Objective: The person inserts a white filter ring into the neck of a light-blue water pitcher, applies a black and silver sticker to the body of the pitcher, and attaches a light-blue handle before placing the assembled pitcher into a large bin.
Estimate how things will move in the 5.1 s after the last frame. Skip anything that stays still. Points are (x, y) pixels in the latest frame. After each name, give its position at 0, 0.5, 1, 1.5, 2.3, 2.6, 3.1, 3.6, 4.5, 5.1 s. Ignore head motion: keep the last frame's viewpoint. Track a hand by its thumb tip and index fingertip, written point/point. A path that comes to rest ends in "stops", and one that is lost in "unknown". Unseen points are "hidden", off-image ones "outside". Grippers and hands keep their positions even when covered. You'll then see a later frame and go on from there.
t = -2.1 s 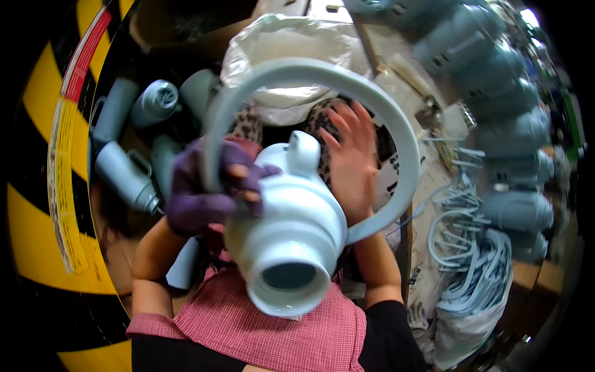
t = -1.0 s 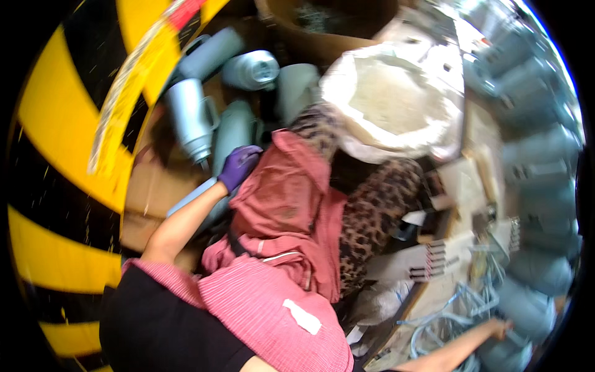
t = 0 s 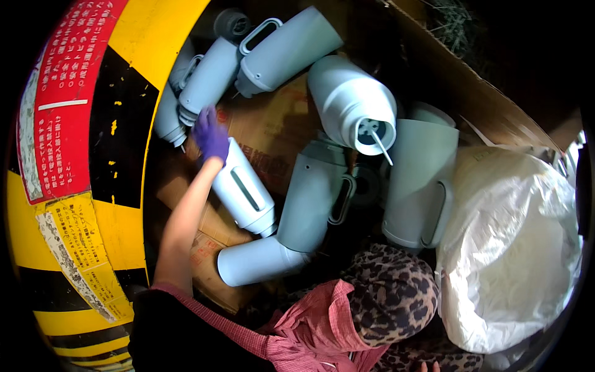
light-blue pitcher body: (209, 79) (210, 86) (211, 166) (211, 231) stops
light-blue pitcher body: (169, 116) (169, 116) (169, 116) (169, 116) (165, 101) (167, 99) (199, 105) (237, 106) stops
light-blue pitcher body: (182, 63) (182, 63) (182, 63) (182, 63) (182, 63) (182, 63) (182, 63) (182, 63) (192, 60) (216, 176)
left hand: (222, 124)/(213, 105) (243, 80)/(241, 82) (193, 165)/(171, 148) (184, 268)/(177, 253) (184, 134)/(187, 137) (180, 147)/(170, 146) (203, 166)/(203, 161) (179, 106)/(181, 105) (191, 85)/(190, 83) (197, 262)/(182, 252)
right hand: (421, 370)/(426, 363) (420, 364)/(423, 357) (419, 361)/(421, 354) (415, 359)/(416, 352) (420, 364)/(421, 361) (425, 363)/(422, 361) (426, 351)/(424, 349) (423, 353)/(422, 350) (427, 349)/(427, 345) (412, 362)/(411, 356)

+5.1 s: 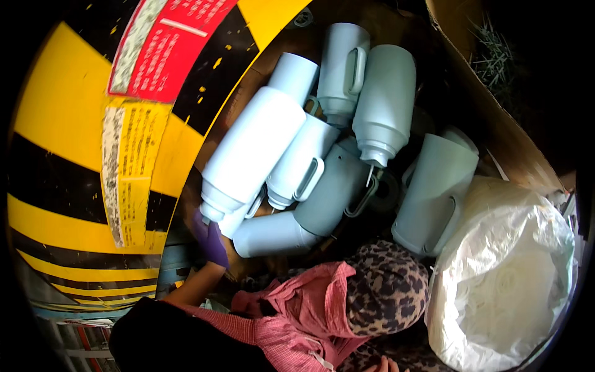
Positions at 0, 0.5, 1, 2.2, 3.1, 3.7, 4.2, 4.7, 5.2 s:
light-blue pitcher body: (342, 73) (342, 73) (347, 62) outside outside (317, 365) outside outside outside
light-blue pitcher body: (251, 149) (269, 174) (268, 207) stops
left hand: (213, 221)/(201, 209) (297, 200)/(303, 178) (347, 66)/(342, 65) outside outside (318, 338)/(433, 274) (340, 358)/(425, 287) unknown
right hand: (384, 363)/(385, 356) (387, 359)/(390, 354) (390, 368)/(393, 362) outside outside outside/(327, 368) outside outside outside

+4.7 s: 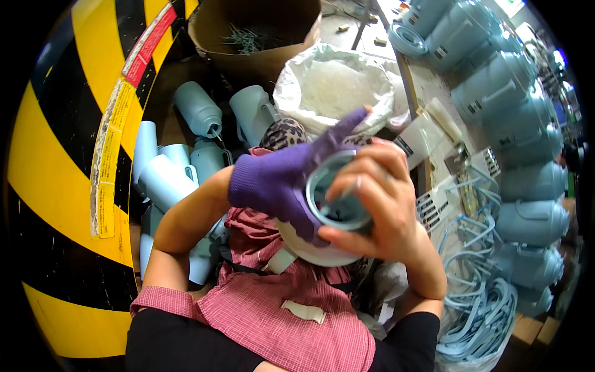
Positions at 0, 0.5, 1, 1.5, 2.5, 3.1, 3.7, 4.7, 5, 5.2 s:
light-blue pitcher body: (325, 219) (326, 226) (321, 224) outside (325, 174) (322, 183) (322, 183) (310, 183) stops
thin light-blue plastic sprue: (349, 191) (349, 233) (368, 242) (294, 197) hidden hidden hidden hidden hidden hidden
white filter ring: hidden hidden hidden hidden (352, 118) (330, 175) (331, 177) hidden hidden hidden
roll of black and silver stickers: (420, 138) (420, 138) (420, 138) (420, 138) (420, 138) (420, 138) (420, 138) (412, 152) (411, 150) (414, 146)
left hand: (325, 243)/(365, 104) (333, 246)/(378, 131) (348, 252)/(382, 123) (254, 1)/outside (322, 213)/(326, 158) (329, 201)/(318, 172) (327, 201)/(317, 174) (419, 118)/(439, 107) (427, 122)/(441, 104) (415, 115)/(404, 100)
right hand: (318, 227)/(339, 192) (315, 235)/(339, 214) (324, 233)/(358, 224) (362, 134)/(355, 125) (354, 129)/(369, 131) (341, 175)/(338, 160) (337, 189)/(344, 189) (453, 145)/(454, 121) (443, 133)/(447, 118) (434, 127)/(433, 110)

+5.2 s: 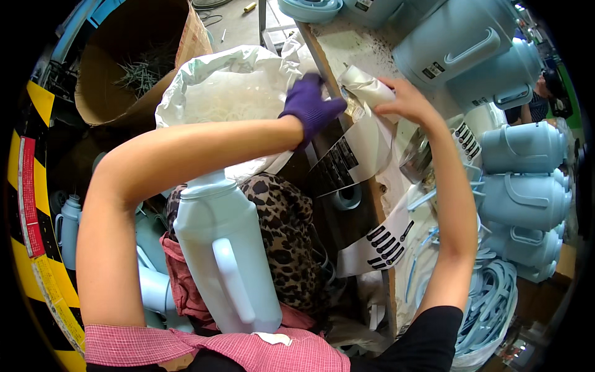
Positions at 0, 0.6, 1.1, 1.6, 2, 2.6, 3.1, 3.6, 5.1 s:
light-blue pitcher body: (228, 256) (228, 256) (228, 256) (233, 259) (230, 270) (238, 260) (243, 254) (211, 289) (234, 271)
roll of black and silver stickers: (355, 144) (348, 153) (383, 154) (355, 136) (341, 146) (345, 149) stops
rectangular black and silver sticker: hidden hidden hidden hidden (370, 128) (257, 322) (258, 312) (269, 338) hidden
left hand: (344, 108)/(325, 87) (333, 164)/(327, 168) (367, 119)/(368, 142) (211, 165)/(215, 167) (180, 191)/(176, 170) (256, 327)/(232, 313) (251, 315)/(252, 312) (164, 328)/(136, 286) (168, 248)/(172, 235)
right hand: (377, 114)/(371, 86) (385, 121)/(389, 108) (378, 106)/(377, 97) (367, 107)/(372, 100) (362, 124)/(363, 119) (265, 320)/(269, 303) (268, 307)/(278, 296) (265, 324)/(247, 298) (412, 206)/(419, 197)

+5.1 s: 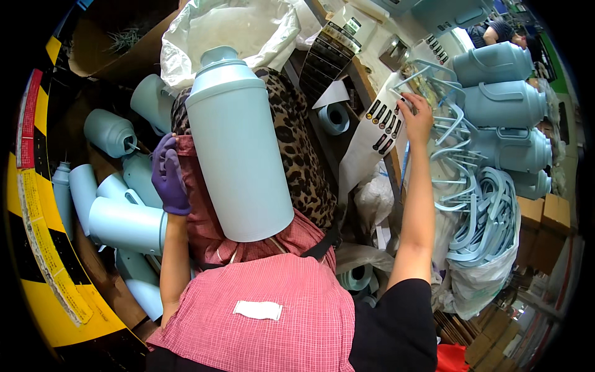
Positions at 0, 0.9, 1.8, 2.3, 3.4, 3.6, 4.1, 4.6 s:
light-blue pitcher body: (239, 149) (239, 149) (242, 150) (231, 152) (280, 173) (282, 169) (257, 173) (270, 173)
narrow black logo sticker: (398, 108) (252, 120) (247, 112) (202, 111) (191, 188) (190, 188) (159, 202) (176, 196)
round light-blue base cap: hidden hidden hidden hidden (429, 165) (408, 183) (393, 191) (399, 188)
left hand: (167, 150)/(171, 138) (217, 128)/(218, 126) (207, 114)/(196, 123) (177, 107)/(182, 82) (183, 164)/(187, 147) (197, 173)/(197, 156) (172, 167)/(166, 152) (182, 172)/(181, 157)
right hand: (398, 103)/(403, 96) (247, 112)/(250, 103) (245, 107)/(253, 92) (378, 217)/(371, 214) (421, 247)/(455, 188) (379, 273)/(402, 244) (373, 288)/(393, 260) (393, 275)/(401, 244)

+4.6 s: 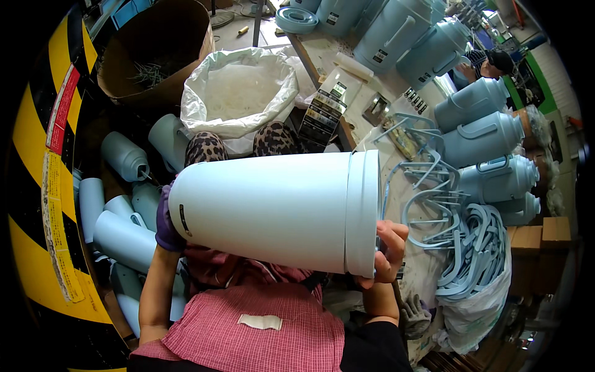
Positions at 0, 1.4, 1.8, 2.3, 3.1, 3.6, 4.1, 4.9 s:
light-blue pitcher body: (265, 210) (241, 191) (281, 173) (284, 183) (240, 238) (236, 245) (248, 272) (250, 264)
narrow black logo sticker: (184, 219) (164, 209) (163, 186) (202, 177) hidden hidden hidden hidden
round light-blue base cap: (363, 214) (344, 196) (374, 188) (368, 203) hidden hidden hidden hidden
light-blue arched handle: hidden hidden hidden hidden (457, 141) (255, 116) (225, 154) (228, 153)
left hand: (191, 202)/(191, 189) (156, 194)/(158, 178) (147, 161)/(129, 122) (161, 160)/(163, 139) (238, 294)/(204, 220) (255, 330)/(166, 252) (200, 245)/(213, 211) (224, 207)/(227, 192)
right hand: (364, 290)/(366, 258) (349, 262)/(361, 205) (354, 238)/(365, 200) (398, 216)/(387, 162) (435, 190)/(467, 180) (299, 177)/(322, 134) (319, 218)/(345, 167) (312, 211)/(329, 172)

